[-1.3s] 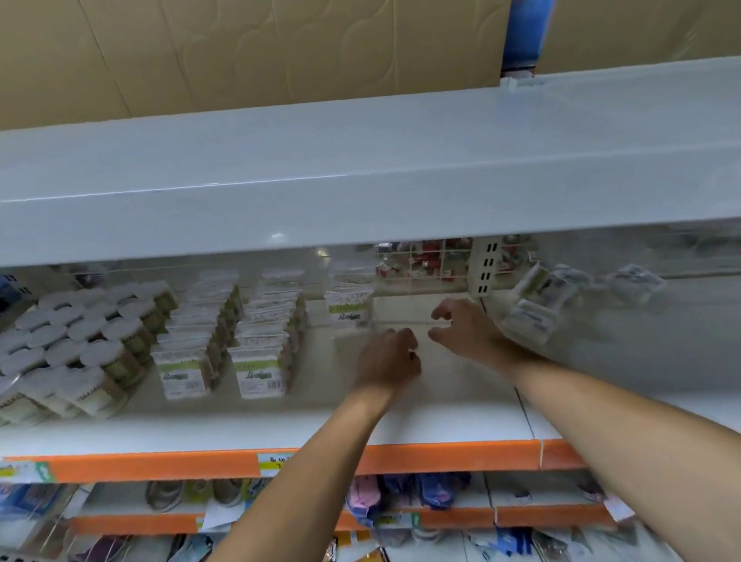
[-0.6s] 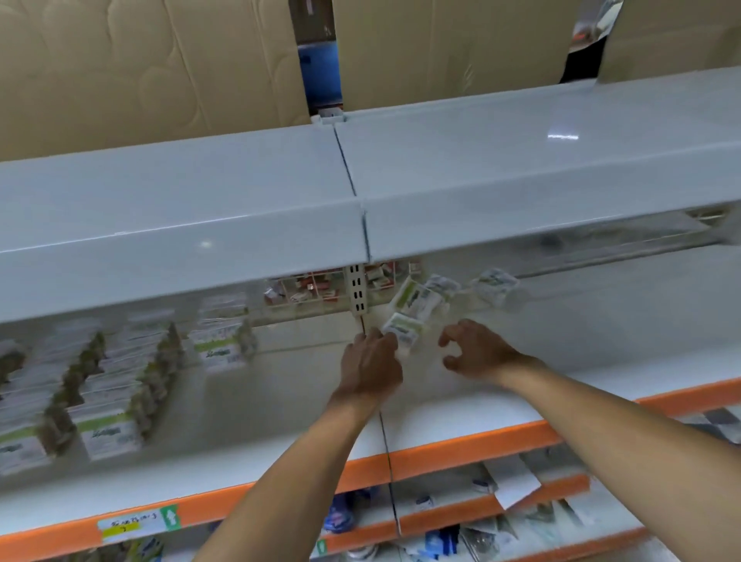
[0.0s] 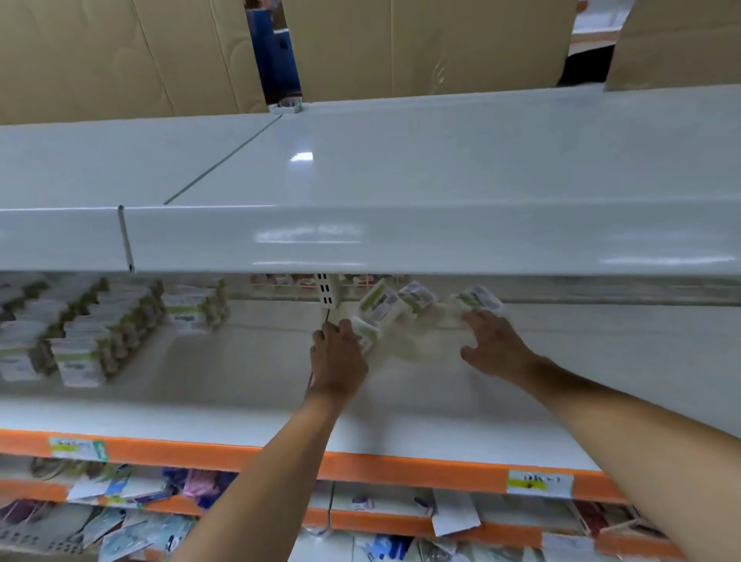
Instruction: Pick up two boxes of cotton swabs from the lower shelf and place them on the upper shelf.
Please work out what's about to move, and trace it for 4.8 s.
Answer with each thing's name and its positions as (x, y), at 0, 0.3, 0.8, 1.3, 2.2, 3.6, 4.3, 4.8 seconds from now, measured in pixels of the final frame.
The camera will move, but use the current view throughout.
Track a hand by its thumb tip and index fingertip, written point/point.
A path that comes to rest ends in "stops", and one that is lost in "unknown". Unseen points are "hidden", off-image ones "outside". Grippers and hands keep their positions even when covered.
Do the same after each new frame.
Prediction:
green-labelled cotton swab pack: (364, 334) (368, 345) (376, 354) (360, 352) (207, 338) hidden hidden hidden
green-labelled cotton swab pack: (479, 302) (472, 309) (469, 349) (428, 354) (278, 347) (171, 335) stops
left hand: (358, 350)/(346, 329) (360, 342)/(350, 340) (370, 368)/(361, 361) (358, 371)/(347, 365) (187, 352)/(183, 345) (133, 368)/(149, 337) (165, 382)/(184, 371) (276, 361)/(295, 349)
right hand: (465, 350)/(463, 315) (478, 338)/(466, 308) (473, 356)/(477, 334) (427, 360)/(436, 348) (264, 353)/(281, 344) (157, 341)/(182, 330) (182, 333)/(214, 318) (316, 356)/(325, 341)

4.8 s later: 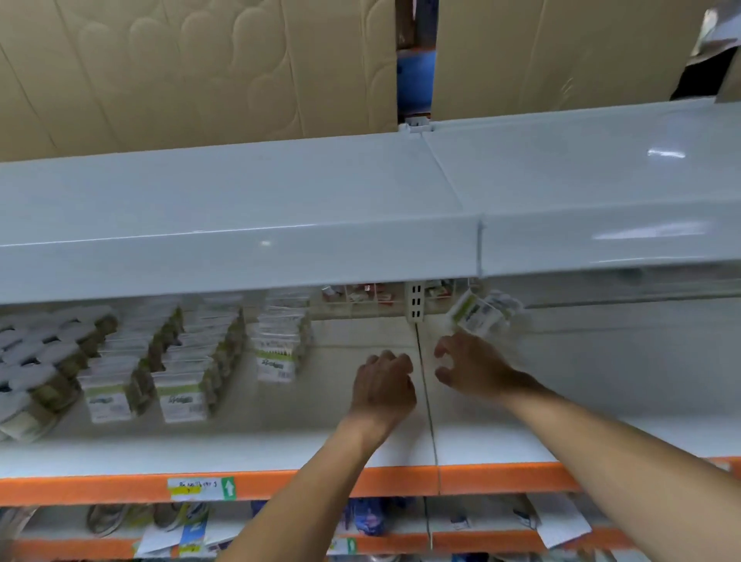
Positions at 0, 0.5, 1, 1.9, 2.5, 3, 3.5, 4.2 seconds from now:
green-labelled cotton swab pack: (475, 315) (475, 315) (475, 315) (475, 346) (492, 358) (466, 366) (397, 382) (287, 377)
green-labelled cotton swab pack: (505, 306) (505, 306) (505, 306) (529, 340) (544, 360) (520, 355) (458, 362) (357, 369)
left hand: (401, 376)/(412, 363) (477, 359)/(473, 335) (491, 347)/(485, 313) (473, 348)/(442, 338) (490, 371)/(478, 357) (464, 377)/(453, 365) (396, 402)/(383, 390) (268, 393)/(267, 379)
right hand: (436, 368)/(437, 353) (528, 362)/(524, 344) (538, 351)/(520, 319) (525, 357)/(531, 329) (555, 360)/(571, 357) (535, 364)/(539, 354) (470, 367)/(473, 359) (363, 377)/(366, 366)

